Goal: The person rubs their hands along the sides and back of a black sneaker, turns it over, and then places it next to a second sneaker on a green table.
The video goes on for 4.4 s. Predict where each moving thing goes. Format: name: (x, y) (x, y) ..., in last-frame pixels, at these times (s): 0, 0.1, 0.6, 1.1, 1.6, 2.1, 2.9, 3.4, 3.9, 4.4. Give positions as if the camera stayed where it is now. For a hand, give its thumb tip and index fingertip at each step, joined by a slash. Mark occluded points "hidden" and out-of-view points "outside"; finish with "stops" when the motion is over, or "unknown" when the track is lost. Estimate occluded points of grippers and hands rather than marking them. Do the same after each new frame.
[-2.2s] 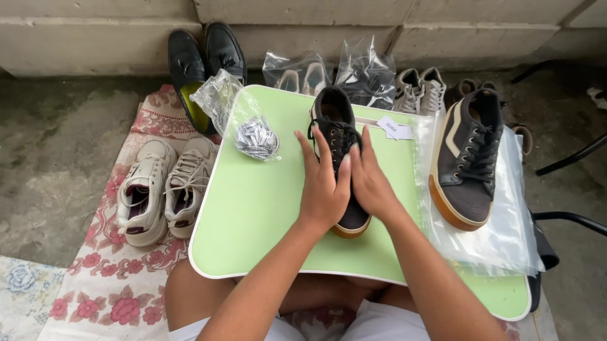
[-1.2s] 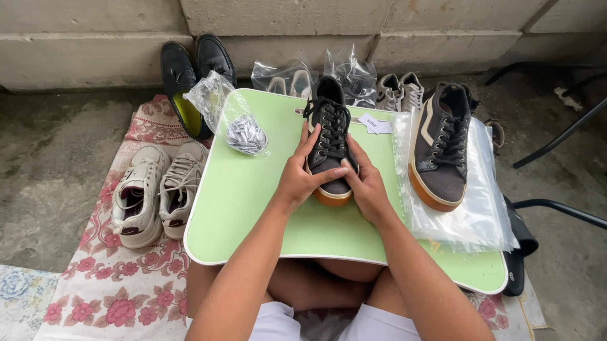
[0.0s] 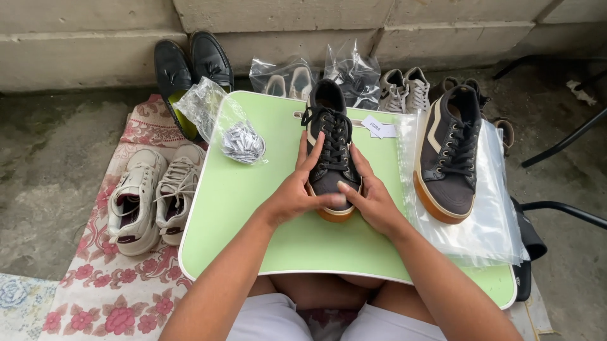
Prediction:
black sneaker with cream stripe: (331, 150) (330, 151) (331, 152) (327, 137) (338, 136) (338, 136) (334, 140) (329, 141) (319, 149) (312, 172)
left hand: (347, 206)/(327, 134) (346, 215)/(326, 134) (344, 218)/(320, 133) (312, 184)/(296, 125) (358, 205)/(310, 138) (355, 199)/(318, 140) (358, 201)/(340, 163) (352, 194)/(354, 185) (349, 208)/(337, 171) (316, 231)/(311, 194)
right hand: (341, 186)/(351, 146) (344, 183)/(350, 147) (354, 178)/(354, 148) (348, 194)/(361, 143) (365, 198)/(371, 143) (368, 190)/(360, 151) (371, 191)/(345, 163) (364, 172)/(367, 144) (393, 167)/(361, 153) (362, 177)/(371, 141)

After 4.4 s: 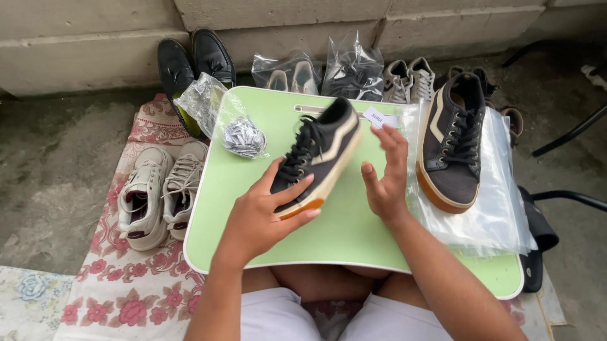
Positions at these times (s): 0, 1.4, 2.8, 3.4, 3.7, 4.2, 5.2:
black sneaker with cream stripe: (313, 159) (327, 171) (313, 167) stops
left hand: (317, 218)/(312, 181) (302, 184)/(295, 143) (280, 171)/(278, 141) (257, 170)/(233, 151) (253, 173)/(238, 152) (250, 180)/(234, 155) (383, 192)/(362, 150)
right hand: (363, 164)/(374, 128) (290, 222)/(284, 167) (280, 177)/(293, 145) (385, 155)/(380, 131) (367, 167)/(388, 135) (321, 216)/(333, 170) (357, 156)/(360, 128)

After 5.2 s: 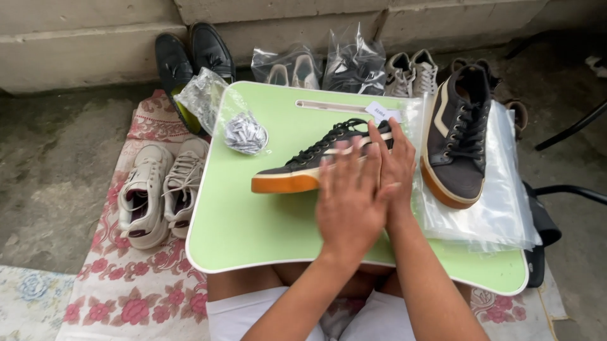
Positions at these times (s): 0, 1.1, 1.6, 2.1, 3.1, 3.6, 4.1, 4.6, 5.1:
black sneaker with cream stripe: (325, 159) (338, 156) (347, 166) (354, 174) (346, 186) (343, 188) (343, 186) (337, 185) (349, 159)
left hand: (399, 186)/(376, 144) (319, 160)/(296, 145) (350, 179)/(318, 129) (330, 184)/(326, 139) (370, 214)/(353, 171) (403, 224)/(389, 182) (350, 204)/(335, 169) (443, 214)/(419, 165) (405, 181)/(395, 126)
right hand: (369, 150)/(371, 122) (370, 148)/(375, 125) (397, 146)/(411, 121) (324, 226)/(326, 173) (352, 216)/(399, 152) (368, 203)/(405, 155) (350, 224)/(408, 152) (395, 205)/(435, 157) (416, 191)/(405, 137)

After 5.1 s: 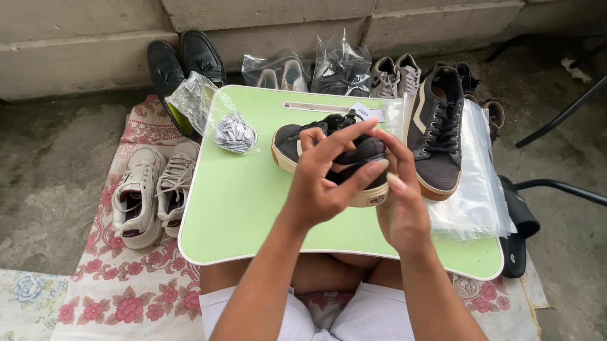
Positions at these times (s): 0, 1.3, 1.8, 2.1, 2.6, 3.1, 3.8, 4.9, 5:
black sneaker with cream stripe: (332, 156) (326, 82) (336, 81) (338, 78) (338, 79) (344, 81) (330, 68) (319, 113) (321, 115)
left hand: (383, 174)/(371, 124) (335, 38)/(338, 44) (341, 36)/(335, 21) (343, 36)/(332, 35) (332, 32)/(328, 16) (331, 34)/(338, 15) (355, 44)/(339, 28) (337, 131)/(319, 88) (337, 141)/(322, 98)
right hand: (394, 184)/(383, 135) (359, 41)/(342, 61) (361, 36)/(368, 64) (366, 36)/(354, 65) (370, 30)/(358, 63) (380, 33)/(365, 63) (367, 42)/(346, 35) (332, 136)/(344, 82) (344, 137)/(349, 88)

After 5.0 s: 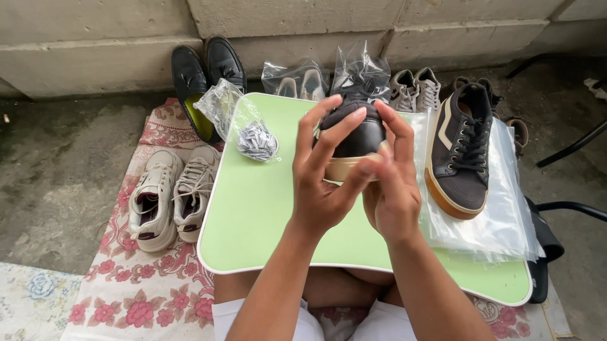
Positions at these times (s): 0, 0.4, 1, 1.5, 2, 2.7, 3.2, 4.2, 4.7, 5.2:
black sneaker with cream stripe: (354, 133) (357, 141) (353, 151) (352, 155) (349, 168) (338, 166) (342, 197) (327, 188) (332, 186) (329, 182)
left hand: (372, 160)/(359, 118) (365, 145)/(336, 114) (364, 162)/(330, 121) (346, 160)/(336, 127) (343, 163)/(334, 141) (387, 189)/(375, 151) (316, 199)/(315, 187) (310, 189)/(300, 156) (290, 180)/(286, 152) (290, 178)/(279, 152)
right hand: (374, 154)/(379, 106) (393, 149)/(385, 115) (379, 152)/(380, 122) (389, 161)/(382, 131) (381, 155)/(368, 135) (376, 189)/(372, 140) (327, 204)/(321, 167) (352, 179)/(355, 159) (306, 195)/(300, 168) (343, 195)/(372, 163)

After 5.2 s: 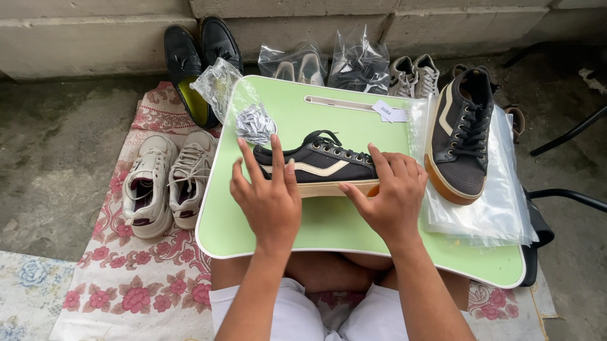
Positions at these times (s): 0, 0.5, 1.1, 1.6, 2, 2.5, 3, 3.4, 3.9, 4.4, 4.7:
black sneaker with cream stripe: (327, 169) (323, 163) (321, 164) (320, 165) (322, 166) (322, 175) (321, 185) (320, 178) (319, 181) (322, 187) (325, 193)
left hand: (288, 164)/(277, 137) (300, 171)/(283, 140) (289, 173)/(283, 144) (379, 179)/(369, 144) (282, 161)/(267, 138) (274, 175)/(265, 149) (359, 195)/(356, 165) (273, 167)/(262, 137) (268, 170)/(259, 138) (308, 188)/(297, 156) (346, 206)/(341, 176)
right hand: (341, 181)/(371, 149) (359, 160)/(361, 145) (368, 157)/(372, 147) (383, 157)/(374, 141) (370, 161)/(375, 144) (318, 189)/(323, 153) (365, 180)/(368, 169) (361, 171)/(371, 160) (344, 177)/(351, 152) (352, 186)/(369, 169) (358, 196)/(372, 179)

